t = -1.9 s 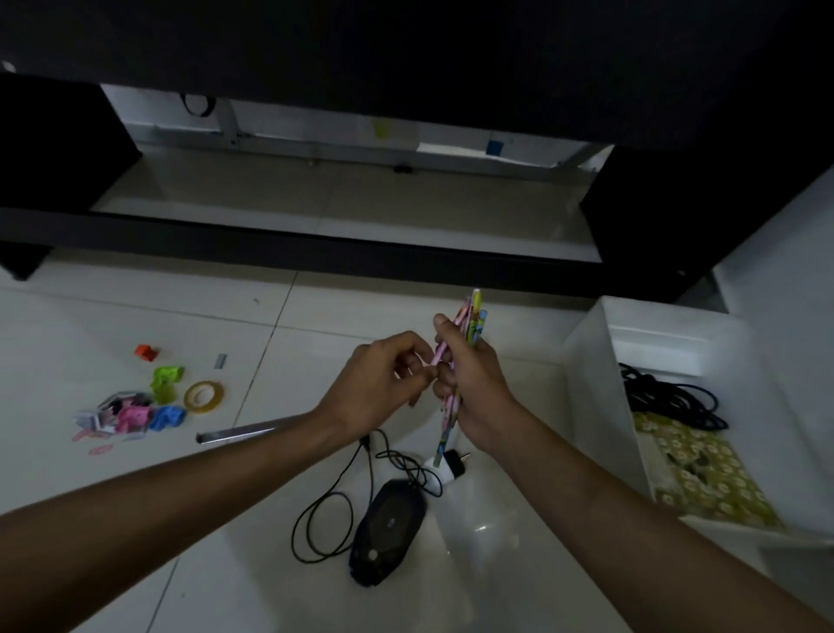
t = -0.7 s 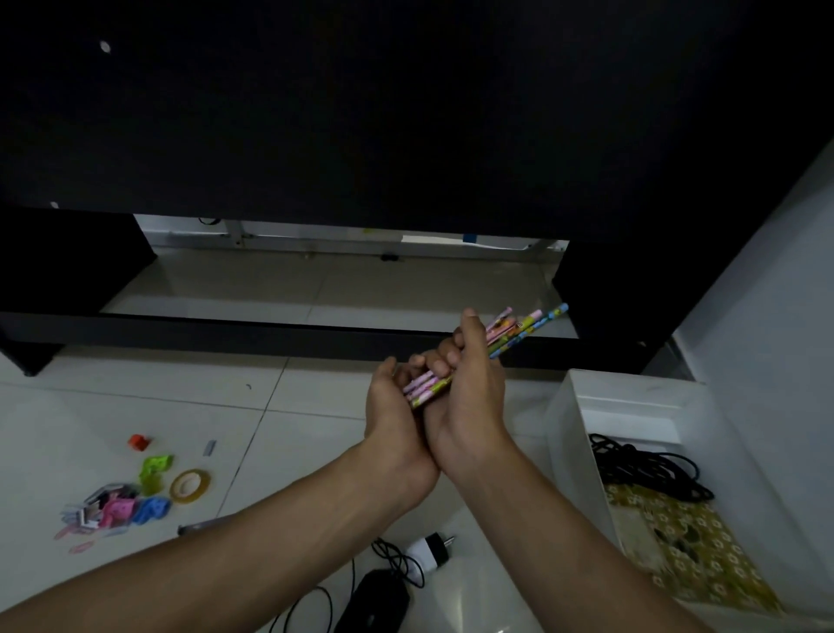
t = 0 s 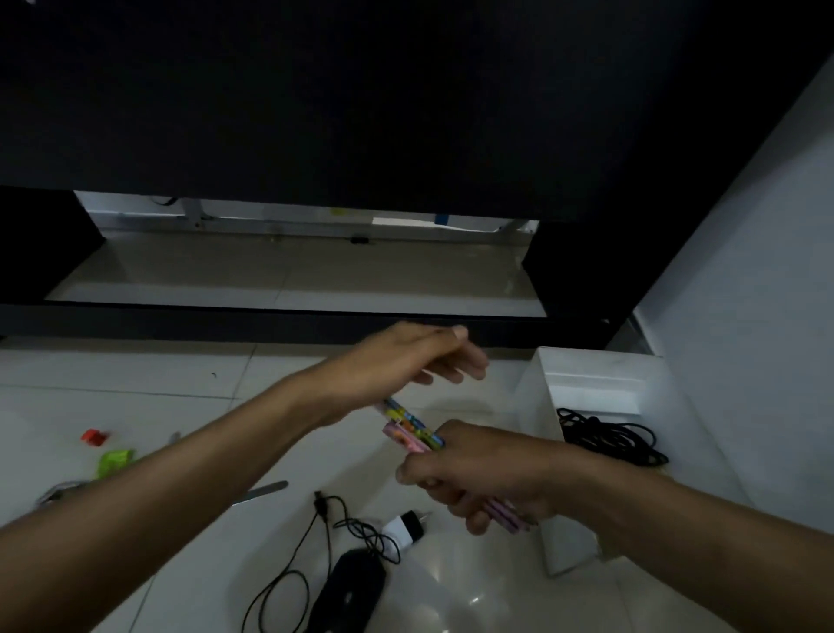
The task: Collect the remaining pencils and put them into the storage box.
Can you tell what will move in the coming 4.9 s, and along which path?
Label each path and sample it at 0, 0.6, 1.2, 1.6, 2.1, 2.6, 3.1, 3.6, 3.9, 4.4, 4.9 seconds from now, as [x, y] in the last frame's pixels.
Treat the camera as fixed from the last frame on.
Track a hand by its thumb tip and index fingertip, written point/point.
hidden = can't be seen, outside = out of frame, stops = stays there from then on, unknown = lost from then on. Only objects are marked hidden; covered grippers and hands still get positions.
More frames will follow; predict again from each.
bundle of colorful pencils: [450, 466] [676, 429] [692, 413] [679, 410] [658, 399] [662, 400] [693, 387] [673, 393] [618, 400] [588, 428] [581, 447]
coiled black cable: [611, 439] [611, 439] [633, 436] [618, 437] [623, 433] [619, 432] [631, 431] [624, 439] [638, 471] [633, 477] [635, 482]
left hand: [458, 321]/[488, 351] [523, 433]/[524, 417] [615, 424]/[599, 403] [600, 448]/[589, 412] [611, 449]/[595, 410] [577, 361]/[577, 350] [618, 431]/[609, 408] [592, 440]/[590, 412] [606, 480]/[616, 442] [610, 495]/[619, 458] [613, 494]/[619, 463]
right hand: [398, 477]/[433, 471] [636, 440]/[669, 452] [663, 408]/[680, 421] [651, 401]/[665, 416] [637, 392]/[637, 406] [639, 399]/[633, 396] [664, 373]/[668, 384] [646, 382]/[656, 399] [610, 405]/[610, 403] [586, 424]/[583, 423] [578, 452]/[572, 451]

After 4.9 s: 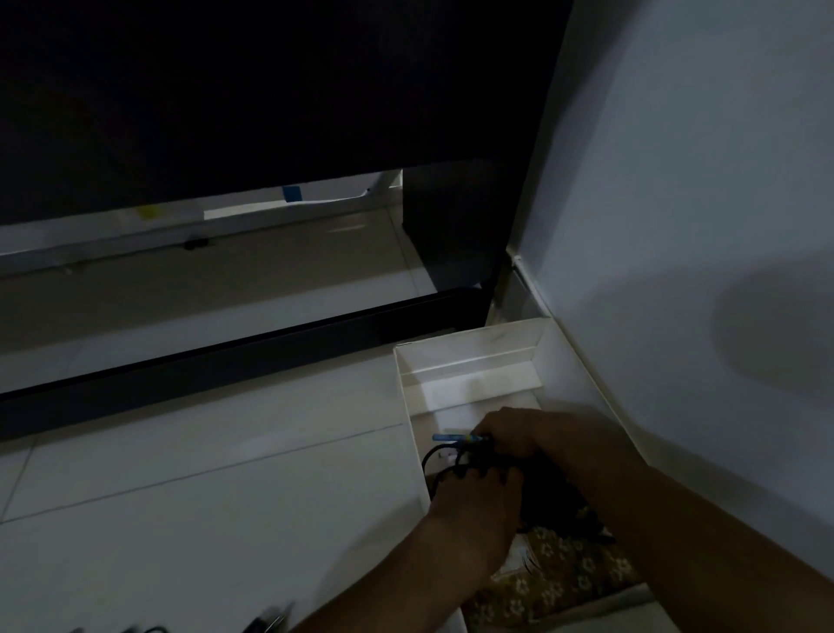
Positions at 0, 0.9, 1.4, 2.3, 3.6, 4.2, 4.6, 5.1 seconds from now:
coiled black cable: [528, 491] [532, 490] [530, 497] [536, 473] [503, 433] [504, 435] [510, 436] [493, 431]
left hand: [504, 515]/[511, 466] [499, 516]/[508, 460] [472, 421]/[482, 400] [503, 488]/[495, 447] [489, 450]/[483, 420] [514, 444]/[480, 424] [477, 433]/[481, 409] [471, 459]/[471, 451]
right hand: [475, 451]/[473, 447] [480, 431]/[495, 438] [480, 426]/[501, 446] [495, 381]/[496, 419] [506, 455]/[503, 439] [503, 449]/[494, 427] [509, 440]/[504, 409] [518, 436]/[500, 397]

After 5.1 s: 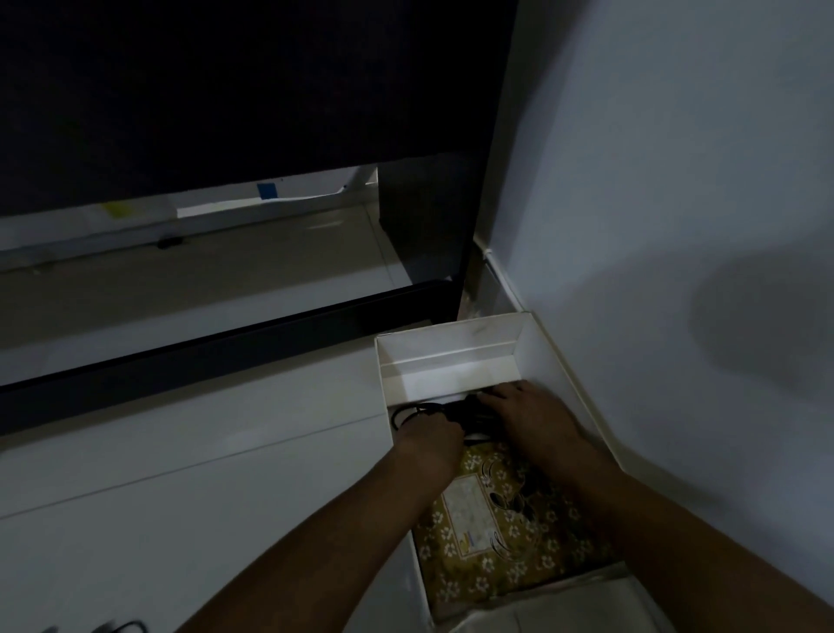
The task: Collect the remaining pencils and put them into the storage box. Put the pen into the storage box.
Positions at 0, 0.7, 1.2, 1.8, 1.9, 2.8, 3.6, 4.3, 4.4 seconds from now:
coiled black cable: [465, 419] [433, 446] stops
clear pen with black grip: hidden hidden outside outside outside outside [171, 358] hidden hidden
left hand: [443, 446]/[444, 439] [172, 501]/[209, 473] outside outside outside outside outside [389, 460]/[387, 394] [386, 465]/[386, 397]
right hand: [489, 423]/[472, 386] [149, 403]/[196, 429] outside outside outside outside [217, 363]/[193, 363] [506, 422]/[493, 431] [502, 420]/[491, 423]

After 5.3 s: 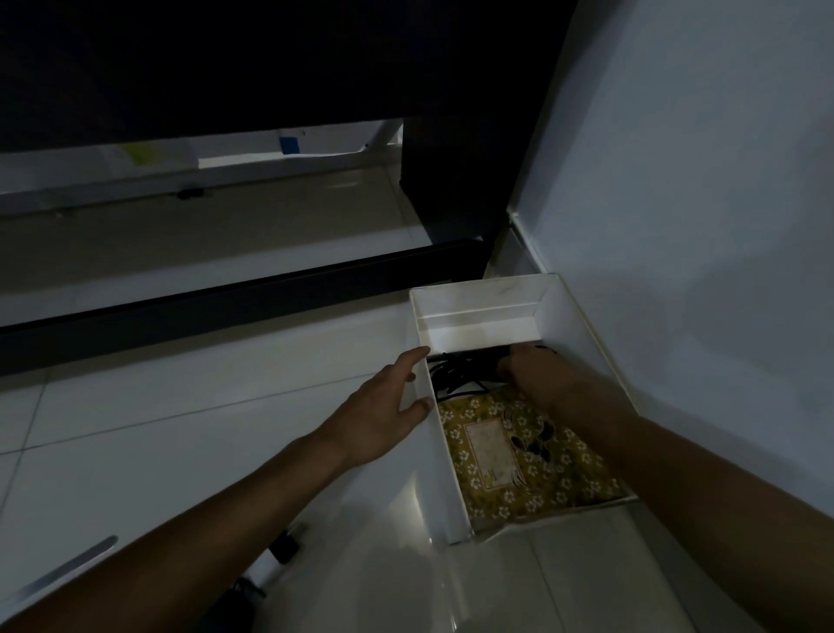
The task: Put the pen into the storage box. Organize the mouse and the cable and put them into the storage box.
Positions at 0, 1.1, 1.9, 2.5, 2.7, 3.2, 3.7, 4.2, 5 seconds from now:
black wired computer mouse: [232, 612] [232, 612] outside [200, 580] [109, 539] [116, 477] [65, 484] [11, 529] [133, 433]
left hand: [434, 398]/[429, 343] [325, 408]/[341, 380] outside/[178, 628] outside/[160, 578] outside/[63, 548] outside/[78, 467] outside/[47, 482] outside outside/[24, 417]
right hand: [510, 378]/[505, 373] [374, 319]/[405, 349] [264, 611]/[232, 580] [250, 542]/[230, 552] [147, 486]/[138, 468] [99, 510]/[105, 465] [284, 361]/[278, 357] [400, 276]/[384, 254] [158, 437]/[116, 431]

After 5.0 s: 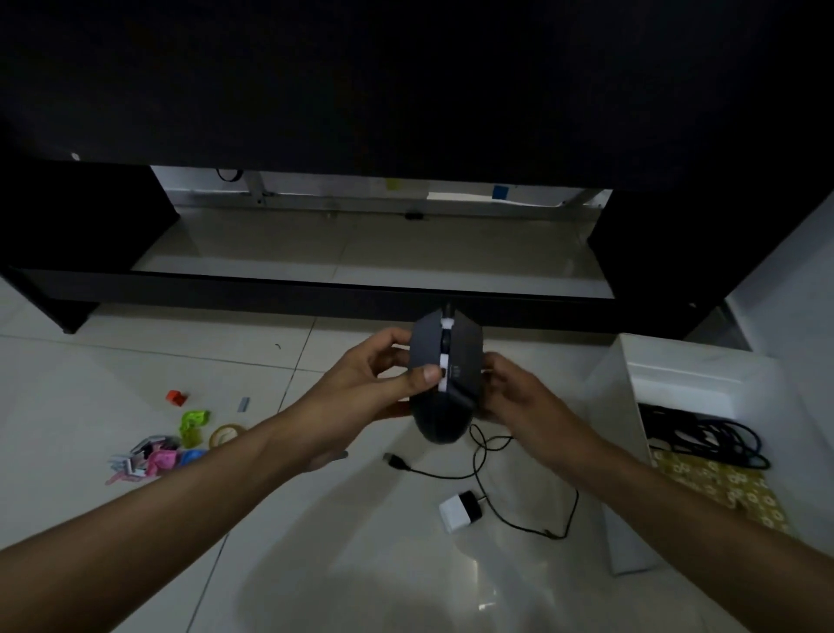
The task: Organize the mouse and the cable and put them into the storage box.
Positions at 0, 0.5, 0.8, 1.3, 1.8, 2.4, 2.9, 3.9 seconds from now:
black wired computer mouse: [446, 373] [405, 313] [369, 336] [443, 430] [451, 429] [466, 445] [462, 446] [434, 398]
left hand: [439, 371]/[438, 339] [390, 309]/[399, 284] [359, 326]/[370, 313] [437, 421]/[469, 405] [446, 416]/[474, 397] [464, 431]/[490, 416] [457, 420]/[486, 417] [428, 373]/[461, 367]
right hand: [472, 380]/[452, 367] [478, 423]/[463, 436] [520, 381]/[502, 386] [479, 352]/[474, 354] [466, 348]/[457, 348] [494, 343]/[455, 342] [471, 331]/[446, 351] [548, 339]/[528, 338]

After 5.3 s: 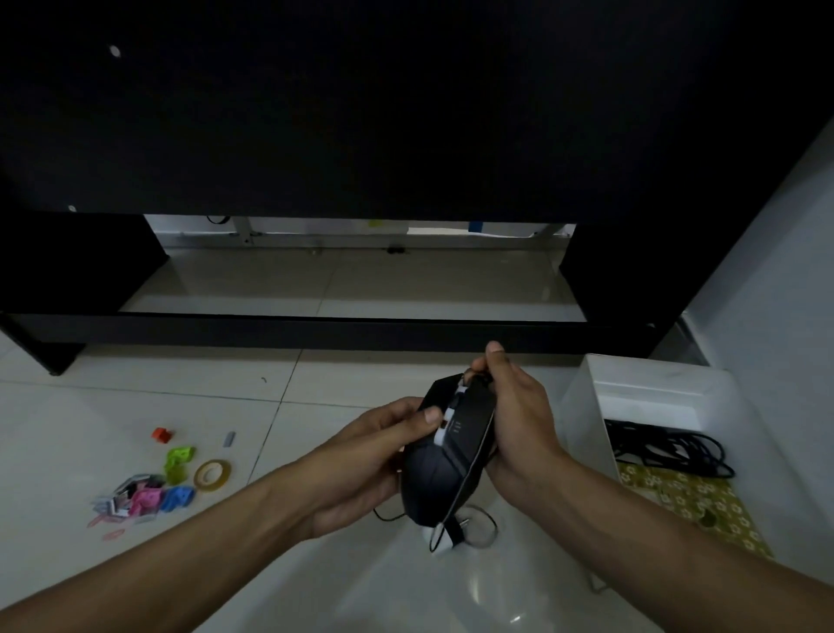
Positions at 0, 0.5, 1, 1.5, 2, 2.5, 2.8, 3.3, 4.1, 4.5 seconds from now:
black wired computer mouse: [447, 448] [428, 444] [357, 528] [346, 477] stops
left hand: [444, 413]/[460, 413] [449, 481]/[434, 406] [348, 558]/[375, 498] [365, 497]/[357, 504] [399, 543]/[410, 549] [408, 569]/[415, 558] [388, 564]/[397, 559] [353, 504]/[354, 514] [372, 492]/[370, 518] [370, 494]/[383, 511]
right hand: [488, 342]/[467, 366] [459, 361]/[450, 396] [385, 500]/[407, 533] [395, 475]/[394, 491] [380, 487]/[370, 495] [378, 505]/[369, 515] [381, 507]/[372, 520] [403, 610]/[406, 629] [386, 442]/[369, 445] [383, 493]/[379, 496]

